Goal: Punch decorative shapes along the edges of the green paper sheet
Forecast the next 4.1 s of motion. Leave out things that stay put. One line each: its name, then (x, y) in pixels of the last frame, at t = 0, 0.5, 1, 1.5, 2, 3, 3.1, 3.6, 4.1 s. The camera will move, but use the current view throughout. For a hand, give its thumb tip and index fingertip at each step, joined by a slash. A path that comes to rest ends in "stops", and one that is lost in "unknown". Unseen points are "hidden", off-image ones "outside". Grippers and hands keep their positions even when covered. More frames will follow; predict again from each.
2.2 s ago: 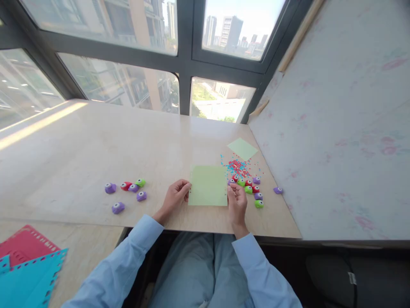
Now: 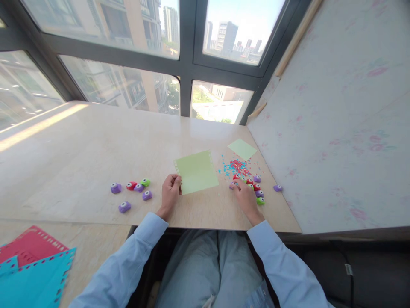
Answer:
green paper sheet with punched edges: (197, 172) (196, 172) (195, 171) (196, 171) (207, 183) stops
purple craft punch: (233, 185) (237, 194) (228, 201) (230, 199) (233, 191) (228, 189) (228, 189) (227, 191) (225, 192)
left hand: (180, 177)/(181, 179) (180, 177)/(181, 179) (180, 177)/(180, 179) (180, 177)/(180, 179) (190, 182)/(190, 185) stops
right hand: (233, 185)/(231, 183) (241, 190)/(238, 190) (220, 200)/(218, 200) (221, 196)/(221, 191) (231, 192)/(229, 183) (227, 193)/(227, 186) (227, 193)/(227, 186) stops

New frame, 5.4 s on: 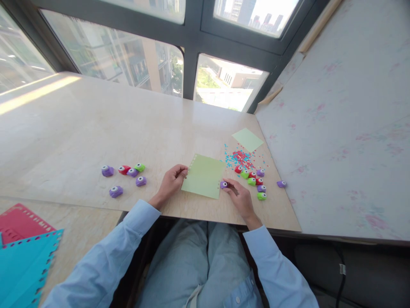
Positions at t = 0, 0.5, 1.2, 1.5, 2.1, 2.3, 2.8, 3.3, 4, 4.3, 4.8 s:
green paper sheet with punched edges: (204, 176) (204, 177) (203, 178) (204, 178) (206, 179) (206, 180) (208, 180) (205, 180) (207, 185) stops
purple craft punch: (224, 185) (225, 185) (225, 184) (225, 184) (223, 185) (224, 184) (224, 181) (223, 186) (224, 180) (224, 178) (224, 175)
left hand: (187, 171)/(189, 173) (187, 171)/(189, 174) (187, 171)/(189, 173) (187, 171)/(189, 173) (190, 174)/(192, 175) (191, 175)/(192, 176) (191, 176)/(193, 177) (189, 175)/(190, 168) (201, 199)/(208, 185) stops
right hand: (226, 187)/(224, 180) (227, 187)/(224, 180) (227, 187)/(224, 180) (227, 187)/(225, 180) (225, 187)/(224, 181) (226, 187)/(225, 180) (226, 184)/(224, 178) (225, 189)/(223, 183) (227, 184)/(226, 179) (227, 181)/(226, 176) (227, 178)/(226, 174)

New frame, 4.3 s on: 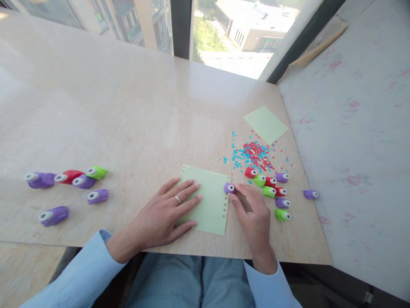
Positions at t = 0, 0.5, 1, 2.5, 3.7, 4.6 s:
green paper sheet with punched edges: (203, 199) (203, 201) (203, 203) (202, 199) (200, 186) (200, 187)
purple craft punch: (229, 188) (229, 185) (230, 183) (229, 186) (224, 212) (223, 207)
left hand: (193, 222)/(204, 199) (192, 226)/(206, 204) (191, 222)/(202, 206) (191, 216)/(202, 202) (196, 209)/(202, 184) (197, 212)/(203, 185)
right hand: (233, 194)/(233, 186) (233, 191)/(232, 183) (235, 188)/(233, 180) (233, 195)/(231, 182) (233, 219)/(226, 208) (230, 214)/(223, 202)

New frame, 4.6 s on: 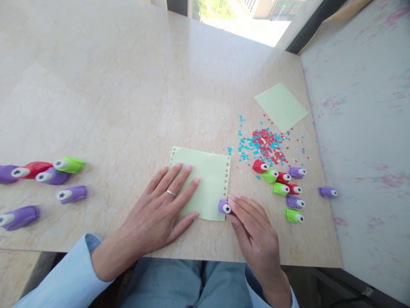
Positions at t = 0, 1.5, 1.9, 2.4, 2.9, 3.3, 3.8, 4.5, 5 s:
green paper sheet with punched edges: (198, 183) (198, 181) (196, 187) (185, 203) (185, 202) (185, 202) (186, 202) (188, 199) (191, 206)
purple craft punch: (225, 207) (226, 209) (225, 208) (225, 208) (225, 208) (225, 206) (226, 202) (226, 206) (260, 199)
left hand: (195, 212)/(201, 181) (193, 212)/(202, 181) (195, 213)/(202, 182) (165, 184)/(172, 174) (169, 187)/(176, 177) (169, 188)/(177, 178) (169, 188)/(178, 179) (174, 190)/(181, 182) (174, 189)/(181, 180)
right hand: (233, 215)/(226, 203) (233, 216)/(229, 204) (244, 220)/(246, 202) (239, 210)/(245, 203) (231, 206)/(235, 199) (232, 202)/(235, 208) (229, 200)/(230, 199) (223, 205)/(223, 190) (259, 197)/(257, 191)

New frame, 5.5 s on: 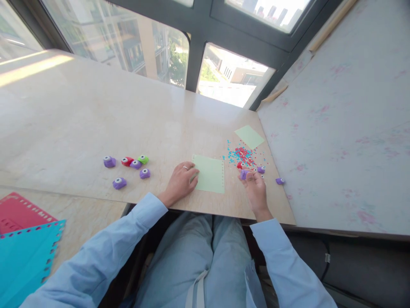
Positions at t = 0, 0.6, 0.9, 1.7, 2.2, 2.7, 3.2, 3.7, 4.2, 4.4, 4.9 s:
green paper sheet with punched edges: (208, 174) (208, 174) (208, 174) (208, 174) (208, 174) (208, 174) (208, 174) (211, 177) (213, 186) (213, 189) (214, 192)
purple craft punch: (244, 177) (247, 177) (251, 188) (219, 195) (187, 171) (178, 168) (178, 165) (188, 180) stops
left hand: (196, 176)/(198, 173) (195, 176)/(199, 173) (196, 176)/(199, 174) (210, 204)/(214, 185) (193, 177)/(193, 169) (179, 170)/(182, 166) (178, 170)/(182, 160) (189, 185)/(196, 177) (187, 182)/(195, 174) (188, 177)/(192, 165) (198, 202)/(189, 207)

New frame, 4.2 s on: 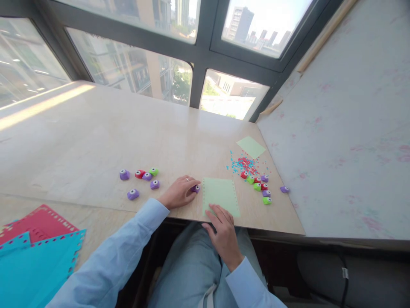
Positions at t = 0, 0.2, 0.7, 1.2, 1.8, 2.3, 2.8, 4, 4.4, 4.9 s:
green paper sheet with punched edges: (220, 196) (219, 199) (221, 202) (220, 201) (222, 203) (222, 200) (225, 199) (220, 188) (218, 184) (215, 180)
left hand: (195, 192)/(202, 185) (196, 187)/(199, 176) (207, 212)/(198, 216) (205, 206)/(200, 212) (209, 219)/(193, 231) (207, 218)/(203, 224) (214, 211)/(209, 213) (195, 187)/(198, 181) (197, 189)/(200, 185) (198, 191)/(199, 185)
right hand: (204, 223)/(203, 212) (210, 218)/(206, 217) (209, 219)/(205, 216) (213, 219)/(208, 214) (237, 216)/(238, 206) (241, 218)/(238, 212) (241, 215)/(240, 208) (230, 190)/(230, 188) (230, 187)/(229, 185) (225, 182)/(224, 180)

